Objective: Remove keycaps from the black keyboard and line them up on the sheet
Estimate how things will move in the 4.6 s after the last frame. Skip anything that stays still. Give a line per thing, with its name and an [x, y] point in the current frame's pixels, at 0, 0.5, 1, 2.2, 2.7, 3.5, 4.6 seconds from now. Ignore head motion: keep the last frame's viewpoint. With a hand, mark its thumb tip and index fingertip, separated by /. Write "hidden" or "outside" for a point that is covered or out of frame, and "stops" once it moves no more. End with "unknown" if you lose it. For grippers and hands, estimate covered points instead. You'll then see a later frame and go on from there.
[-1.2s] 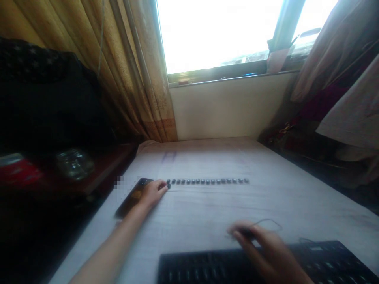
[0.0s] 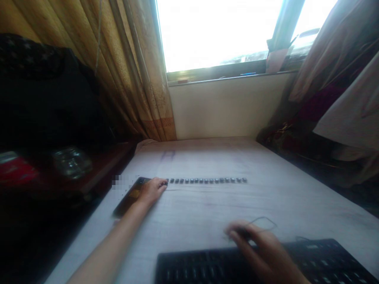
wire keycap puller: [244, 232] [238, 230] [186, 246] [175, 269] [191, 234] [187, 260] [181, 185]
black keycap: hidden hidden hidden hidden [166, 256] [171, 258] [173, 185]
left hand: [167, 186]/[166, 181] [161, 210]/[164, 209] [159, 246]/[160, 247] [163, 255]/[169, 252] [164, 254]/[169, 254] [168, 262]/[170, 254] [162, 240]/[164, 235]
right hand: [234, 233]/[228, 235] [227, 234]/[223, 235] [178, 257]/[174, 259] [168, 270]/[166, 279] [181, 241]/[180, 240] [181, 251]/[166, 249] [178, 187]/[175, 186]

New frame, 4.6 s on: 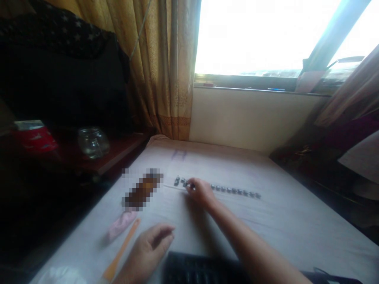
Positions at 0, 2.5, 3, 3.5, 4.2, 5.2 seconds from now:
wire keycap puller: [192, 186] [348, 247] [375, 255] [325, 252] [195, 243] [190, 253]
left hand: [173, 237]/[174, 232] [167, 231]/[170, 227] [162, 235]/[163, 228] [162, 233]/[167, 226] [163, 237]/[171, 229] [164, 240]/[174, 233]
right hand: [189, 187]/[186, 186] [343, 228]/[322, 237] [329, 229]/[330, 237] [301, 249]/[288, 240] [186, 250]/[182, 252] [182, 254]/[179, 258]

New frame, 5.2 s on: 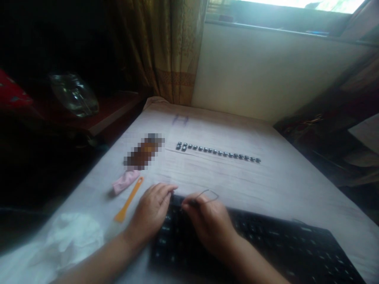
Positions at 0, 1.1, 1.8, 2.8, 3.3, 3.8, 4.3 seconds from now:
wire keycap puller: [194, 204] [208, 202] [189, 200] [193, 150] [206, 144] [263, 173] [218, 192]
black keycap: hidden [185, 201] [181, 197] [188, 150] stops
left hand: [167, 194]/[177, 189] [179, 204]/[182, 200] [179, 204]/[181, 198] [175, 201]/[180, 195] [175, 199]/[180, 194] [174, 196]/[179, 193] [171, 194]/[176, 190]
right hand: [187, 205]/[184, 208] [200, 199]/[193, 197] [190, 200]/[184, 198] [192, 151]/[190, 150] [200, 145]/[199, 148] [266, 157]/[241, 177] [208, 200]/[205, 199]

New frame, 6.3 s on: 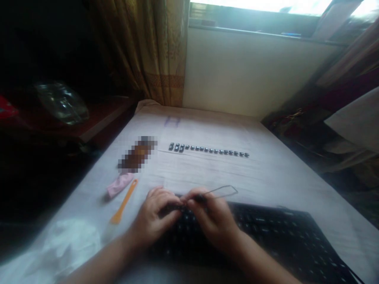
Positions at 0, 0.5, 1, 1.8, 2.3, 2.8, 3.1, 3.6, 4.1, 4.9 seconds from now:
wire keycap puller: [200, 198] [186, 204] [181, 205] [197, 153] [191, 151] stops
black keycap: [182, 207] [177, 202] [175, 199] [190, 151] [185, 150] stops
left hand: [177, 210]/[181, 206] [175, 207]/[177, 204] [176, 207]/[178, 205] [168, 198]/[172, 186] [168, 200]/[174, 190] [167, 201]/[175, 190] stops
right hand: [191, 201]/[185, 202] [184, 206]/[179, 201] [183, 208]/[175, 201] [192, 156]/[189, 152] [188, 151]/[186, 148] stops

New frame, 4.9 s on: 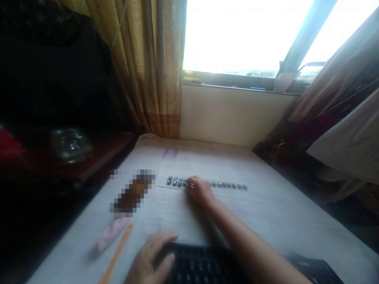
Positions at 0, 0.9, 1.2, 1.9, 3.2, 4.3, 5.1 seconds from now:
wire keycap puller: [190, 185] [190, 185] [189, 186] [220, 188] [205, 256] [216, 243] [213, 260]
black keycap: hidden hidden hidden hidden hidden [196, 255] [183, 262]
left hand: [167, 256]/[175, 239] [167, 254]/[176, 238] [167, 255]/[176, 238] [169, 249]/[178, 240] [161, 244]/[169, 236] [166, 251]/[171, 239] [180, 267]/[182, 258]
right hand: [188, 186]/[185, 184] [187, 186]/[185, 184] [187, 187]/[184, 185] [214, 178]/[203, 192] [196, 261]/[194, 270] [203, 247]/[202, 252] [207, 258]/[198, 267]

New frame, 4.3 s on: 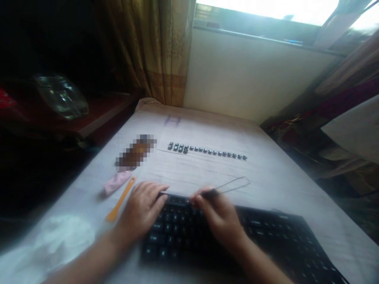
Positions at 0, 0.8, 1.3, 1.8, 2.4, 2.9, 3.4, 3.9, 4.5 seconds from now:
wire keycap puller: [210, 193] [206, 204] [186, 214] [184, 196] [196, 152] [197, 152] [202, 149] [198, 152] [198, 152]
black keycap: [191, 201] [178, 205] [176, 206] [178, 187] [189, 151] [190, 151] [191, 148] [191, 149] [191, 152]
left hand: [164, 197]/[169, 190] [176, 209]/[178, 203] [176, 210]/[179, 206] unknown
right hand: [198, 196]/[196, 199] [200, 203]/[192, 208] [185, 208]/[176, 203] [186, 190]/[179, 184] [193, 153]/[190, 149] [194, 153]/[192, 148] [200, 150]/[196, 146] [195, 154]/[192, 146] [196, 153]/[193, 150]

